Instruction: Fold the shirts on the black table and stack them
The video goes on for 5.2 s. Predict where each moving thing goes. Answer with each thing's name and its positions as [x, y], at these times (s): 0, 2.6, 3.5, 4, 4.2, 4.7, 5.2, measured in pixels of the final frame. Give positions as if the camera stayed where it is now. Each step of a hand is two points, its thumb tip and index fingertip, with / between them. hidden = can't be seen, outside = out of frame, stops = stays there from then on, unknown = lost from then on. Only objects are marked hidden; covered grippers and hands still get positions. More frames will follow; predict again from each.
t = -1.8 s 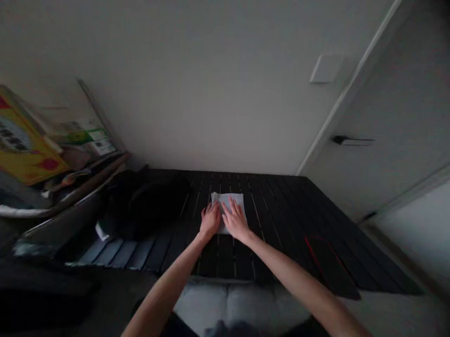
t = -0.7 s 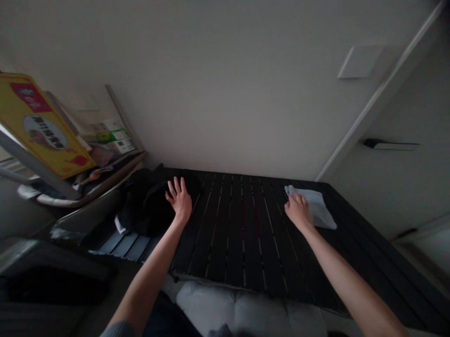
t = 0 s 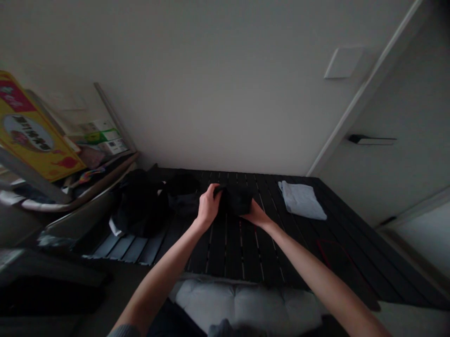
black T-shirt: [232, 200] [252, 213] [233, 192] [229, 188] [228, 189] stops
right hand: [239, 210]/[239, 192] [268, 176]/[265, 179] [286, 171]/[291, 174] [253, 179]/[254, 175] [243, 194]/[236, 187] [263, 186]/[255, 183] [259, 202]/[262, 208]

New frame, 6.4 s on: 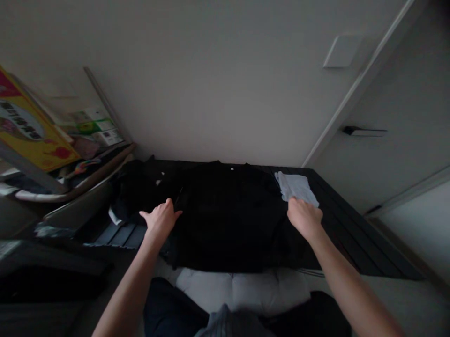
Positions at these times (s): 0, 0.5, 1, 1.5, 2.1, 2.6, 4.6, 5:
black T-shirt: [229, 217] [223, 220] [227, 217] [238, 215] [239, 220] [234, 223] [251, 216] [247, 215]
left hand: [179, 210]/[173, 208] [189, 191]/[185, 184] [195, 181]/[195, 178] [225, 164]/[232, 161] [226, 194]/[226, 183] [206, 220]/[201, 208] [293, 244]/[289, 239] [310, 249]/[285, 233]
right hand: [292, 207]/[291, 204] [234, 215]/[234, 209] [212, 224]/[211, 217] [222, 222]/[220, 215] [226, 219]/[224, 213] [227, 212]/[224, 203] unknown

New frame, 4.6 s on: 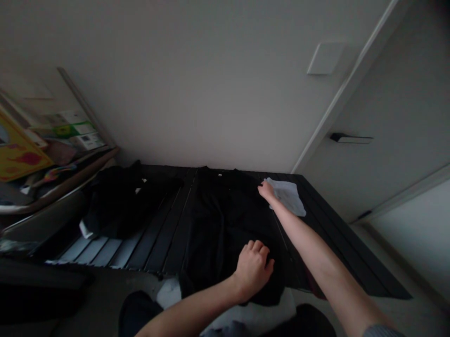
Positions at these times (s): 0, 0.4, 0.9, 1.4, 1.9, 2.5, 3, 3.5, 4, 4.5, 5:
black T-shirt: [232, 229] [230, 227] [229, 229] [216, 229] [212, 236] [213, 240] [216, 244] [217, 245] [217, 246] [216, 254] [216, 246]
left hand: [273, 262]/[270, 255] [292, 267]/[268, 248] [256, 262]/[260, 261] [225, 257]/[225, 244] [204, 269]/[206, 244] [200, 264]/[201, 244] [203, 266]/[202, 248] [208, 271]/[208, 256] [192, 300]/[200, 296] [180, 322]/[197, 310] [179, 308]/[203, 294]

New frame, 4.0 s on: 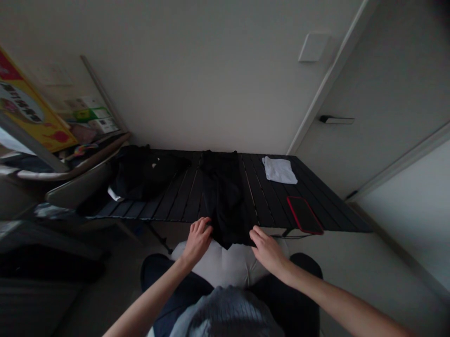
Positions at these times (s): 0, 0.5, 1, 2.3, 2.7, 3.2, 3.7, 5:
black T-shirt: [225, 198] [225, 201] [224, 199] [224, 180] [223, 175] [223, 180] [225, 180] [285, 174]
left hand: [207, 234]/[213, 232] [201, 243]/[213, 236] [197, 241]/[215, 231] [211, 175]/[213, 174] [210, 152]/[203, 143] [212, 170]/[204, 163] [216, 168]/[215, 158] [230, 161]/[233, 153]
right hand: [257, 245]/[249, 242] [264, 244]/[248, 234] [253, 242]/[230, 236] [241, 175]/[236, 166] [235, 150]/[242, 145] [232, 170]/[240, 168] [238, 163]/[233, 160] [256, 157]/[257, 154]

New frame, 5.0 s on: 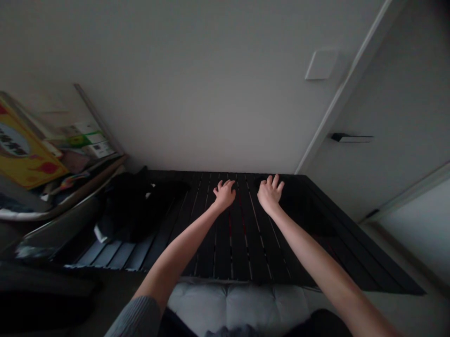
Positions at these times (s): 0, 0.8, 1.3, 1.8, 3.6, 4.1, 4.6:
white T-shirt: hidden hidden hidden hidden [162, 224] [213, 223] [221, 210]
left hand: [234, 191]/[236, 181] [156, 205]/[156, 192] [152, 210]/[152, 202] [139, 203]/[142, 201] [213, 190]/[216, 186] [233, 216]/[229, 205] [210, 200]/[208, 200]
right hand: [264, 187]/[265, 182] [223, 214]/[227, 201] [224, 217]/[230, 210] [225, 217]/[230, 209] [206, 211]/[208, 190] [246, 187]/[246, 188] [255, 194]/[259, 195]

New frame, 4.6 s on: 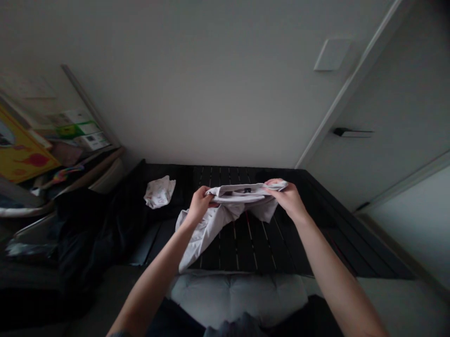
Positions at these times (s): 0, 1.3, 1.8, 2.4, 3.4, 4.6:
white T-shirt: [229, 204] [232, 182] [236, 179] [233, 181] [240, 214] [243, 217]
left hand: [217, 194]/[214, 194] [214, 168]/[214, 160] [240, 192]/[231, 194] [206, 184]/[206, 187] [210, 230]/[210, 229] [206, 196]/[206, 190]
right hand: [264, 188]/[267, 189] [247, 172]/[247, 165] [242, 195]/[240, 189] [266, 177]/[266, 179] [274, 221]/[264, 213] [221, 221]/[220, 215]

